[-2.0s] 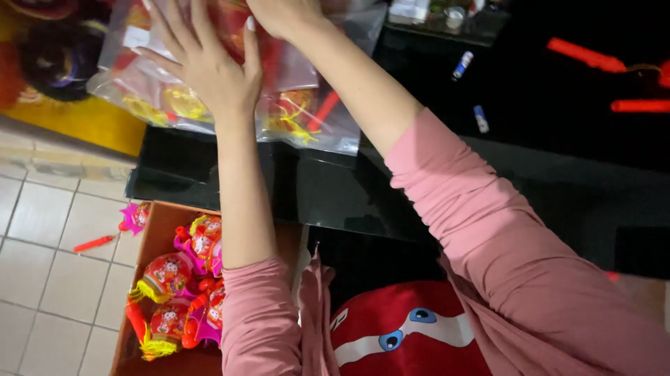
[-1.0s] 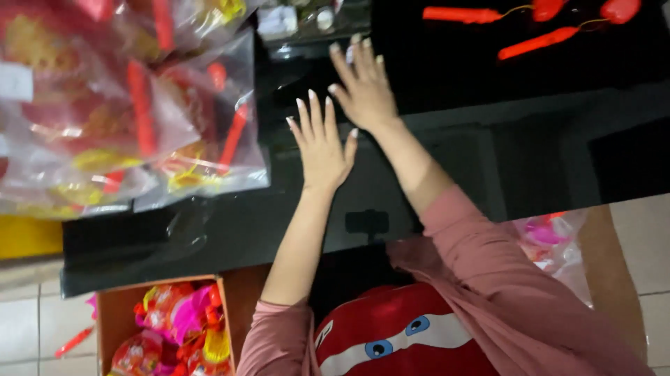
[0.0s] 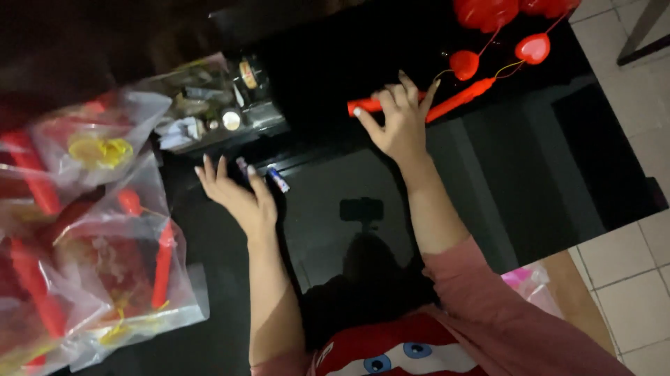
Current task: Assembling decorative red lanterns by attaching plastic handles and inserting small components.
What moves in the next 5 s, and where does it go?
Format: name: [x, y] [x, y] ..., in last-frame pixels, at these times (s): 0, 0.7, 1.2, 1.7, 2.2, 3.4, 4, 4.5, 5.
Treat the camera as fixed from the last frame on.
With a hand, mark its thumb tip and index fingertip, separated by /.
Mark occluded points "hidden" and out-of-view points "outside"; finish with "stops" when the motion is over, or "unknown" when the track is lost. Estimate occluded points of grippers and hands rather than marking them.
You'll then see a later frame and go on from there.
red cylindrical lantern with tassel: [485, 13] [485, 13] [496, 70] [391, 302] outside outside outside outside outside
red cylindrical lantern with tassel: [546, 6] [546, 6] [562, 61] [478, 270] hidden outside stops
red plastic handle tube: [375, 104] [439, 152] [434, 152] [521, 282] outside [329, 357] outside [154, 365] [253, 305]
left hand: [249, 169]/[223, 157] [268, 174]/[239, 161] [241, 174]/[215, 167] [211, 215]/[186, 205] outside [186, 336]/[157, 319] outside outside [304, 353]/[265, 320]
right hand: [353, 109]/[374, 100] [465, 119]/[496, 88] [476, 124]/[475, 113] [533, 203]/[547, 212] outside outside outside [302, 326]/[263, 273] [352, 321]/[313, 284]

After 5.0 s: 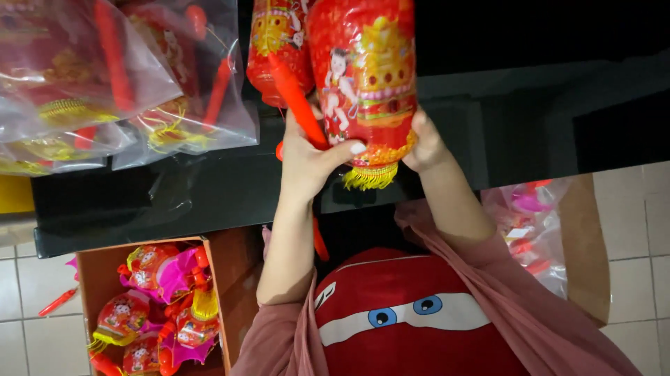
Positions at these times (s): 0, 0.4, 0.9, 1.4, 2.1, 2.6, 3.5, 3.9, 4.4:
red cylindrical lantern with tassel: [366, 78] [365, 86] [366, 87] [359, 90] [331, 87] [341, 103] [342, 96] [334, 97] [356, 122]
red plastic handle tube: [301, 110] [297, 107] [296, 113] [289, 121] [274, 109] [267, 109] [254, 109] [246, 103] [265, 120]
left hand: [356, 143]/[320, 107] [360, 142]/[318, 116] [339, 134]/[313, 116] [357, 156]/[301, 91] [320, 139]/[285, 98] [312, 147]/[283, 99] [318, 124]/[278, 112] [307, 112]/[267, 103] [292, 154]/[282, 114]
right hand: [412, 120]/[376, 80] [415, 109]/[381, 71] [400, 124]/[382, 76] [361, 161]/[393, 78] [349, 157]/[402, 92] [380, 184]/[390, 84] [357, 164]/[393, 83] [347, 170]/[388, 92] [370, 173]/[396, 99]

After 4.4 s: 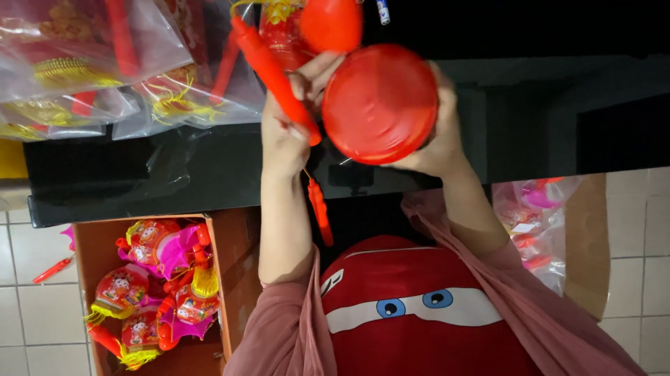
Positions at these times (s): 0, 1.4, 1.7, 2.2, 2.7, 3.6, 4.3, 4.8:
red cylindrical lantern with tassel: [380, 104] [410, 78] [418, 102] [404, 91] [350, 127] [368, 146] [371, 155] [371, 156]
red plastic handle tube: [285, 96] [335, 115] [334, 121] [332, 128] [352, 125] [373, 112] stops
left hand: [313, 135]/[302, 90] [321, 96]/[349, 92] [350, 138]/[344, 104] [341, 139]/[332, 97] [352, 129]/[323, 92] [326, 96]/[341, 81] [334, 98]/[344, 78] [328, 97]/[340, 78]
right hand: [387, 159]/[423, 82] [431, 125]/[433, 86] [422, 128]/[465, 90] [407, 150]/[418, 94] [406, 112]/[388, 93] [399, 130]/[407, 114] [399, 129]/[394, 108] [399, 128]/[401, 107]

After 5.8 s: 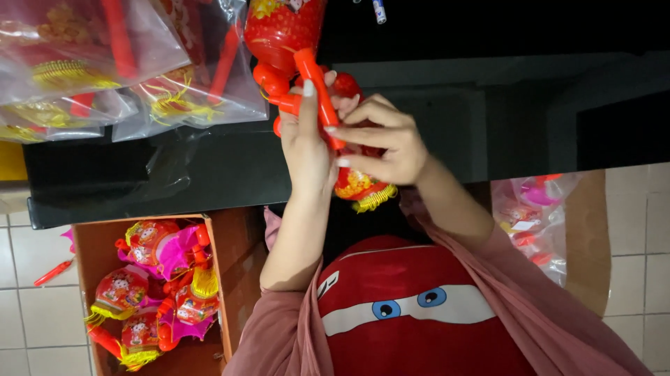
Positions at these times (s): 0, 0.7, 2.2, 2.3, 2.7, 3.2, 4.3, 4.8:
red cylindrical lantern with tassel: [358, 157] [363, 128] [360, 130] [360, 127] [366, 131] [363, 130] [356, 142] [378, 131]
red plastic handle tube: [320, 96] [336, 118] [339, 146] [339, 140] [343, 136] [343, 140] [370, 107] [431, 87]
blue and white battery: hidden hidden hidden hidden [393, 68] [381, 129] [379, 61] [440, 33]
left hand: [306, 87]/[316, 83] [313, 97]/[315, 114] [314, 111]/[319, 124] [315, 109]/[317, 126] [322, 109]/[325, 127] [324, 110]/[323, 132] [341, 107]/[361, 97] [296, 77]/[325, 51]
right hand: [345, 144]/[339, 127] [383, 31]/[383, 22] unknown

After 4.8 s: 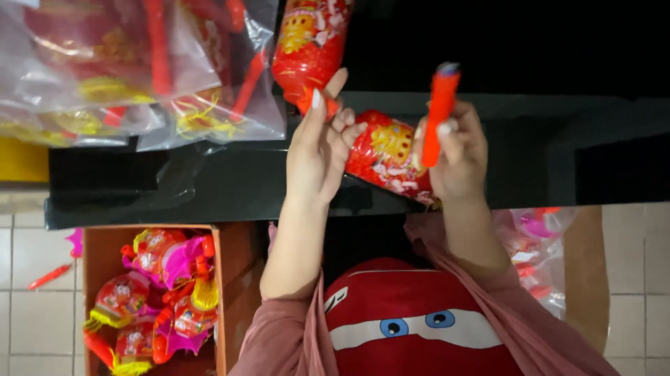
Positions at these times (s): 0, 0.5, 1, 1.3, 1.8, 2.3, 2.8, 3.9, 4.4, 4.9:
red cylindrical lantern with tassel: [389, 155] [386, 159] [386, 153] [388, 155] [390, 159] [389, 161] [390, 160] [399, 156] [394, 153] [415, 111]
red plastic handle tube: [439, 117] [401, 137] [394, 139] [403, 141] [391, 136] [397, 140] [395, 137] [410, 139] [416, 146] [450, 126]
blue and white battery: [448, 70] [365, 113] hidden hidden hidden hidden hidden hidden hidden hidden
left hand: [318, 102]/[344, 80] [355, 114]/[355, 102] [363, 117]/[360, 97] [368, 120]/[362, 99] [376, 127]/[371, 104] [376, 124]/[369, 100] [376, 121]/[369, 101] [394, 134]/[396, 101] [406, 136]/[400, 106] [435, 167]/[358, 97]
right hand: [442, 128]/[440, 108] [397, 146]/[401, 122] [396, 148]/[398, 127] [390, 153]/[409, 122] [401, 155]/[402, 134] [388, 161]/[405, 121] [391, 147]/[400, 128] [422, 111]/[412, 167] [433, 121]/[396, 151] [472, 122]/[433, 135]

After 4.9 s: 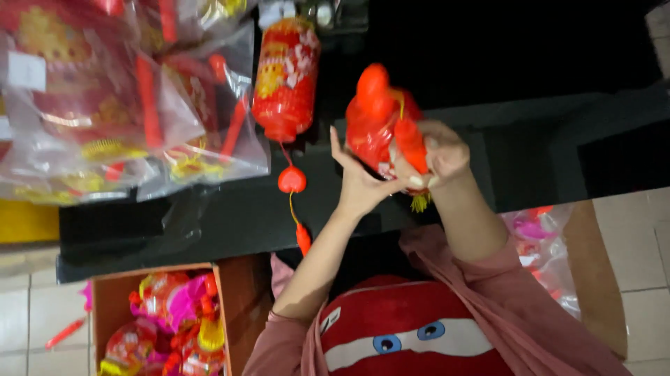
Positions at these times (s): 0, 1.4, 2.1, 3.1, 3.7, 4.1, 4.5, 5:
red cylindrical lantern with tassel: [382, 136] [347, 117] [347, 116] [347, 116] [344, 118] [350, 122] [381, 130] [386, 139]
red plastic handle tube: [411, 146] [401, 115] [401, 117] [399, 118] [406, 118] [411, 118] hidden hidden
left hand: [412, 184]/[333, 129] [326, 129]/[328, 105] [323, 129]/[329, 108] [322, 130]/[330, 109] [315, 127]/[334, 115] [321, 134]/[341, 122] [376, 164]/[338, 92] [369, 172]/[344, 111]
right hand: [429, 141]/[398, 156] [411, 101]/[390, 117] [413, 94]/[384, 103] [409, 97]/[385, 104] [417, 95]/[391, 108] [419, 99]/[397, 98] [428, 134]/[436, 119] [436, 176]/[436, 159]

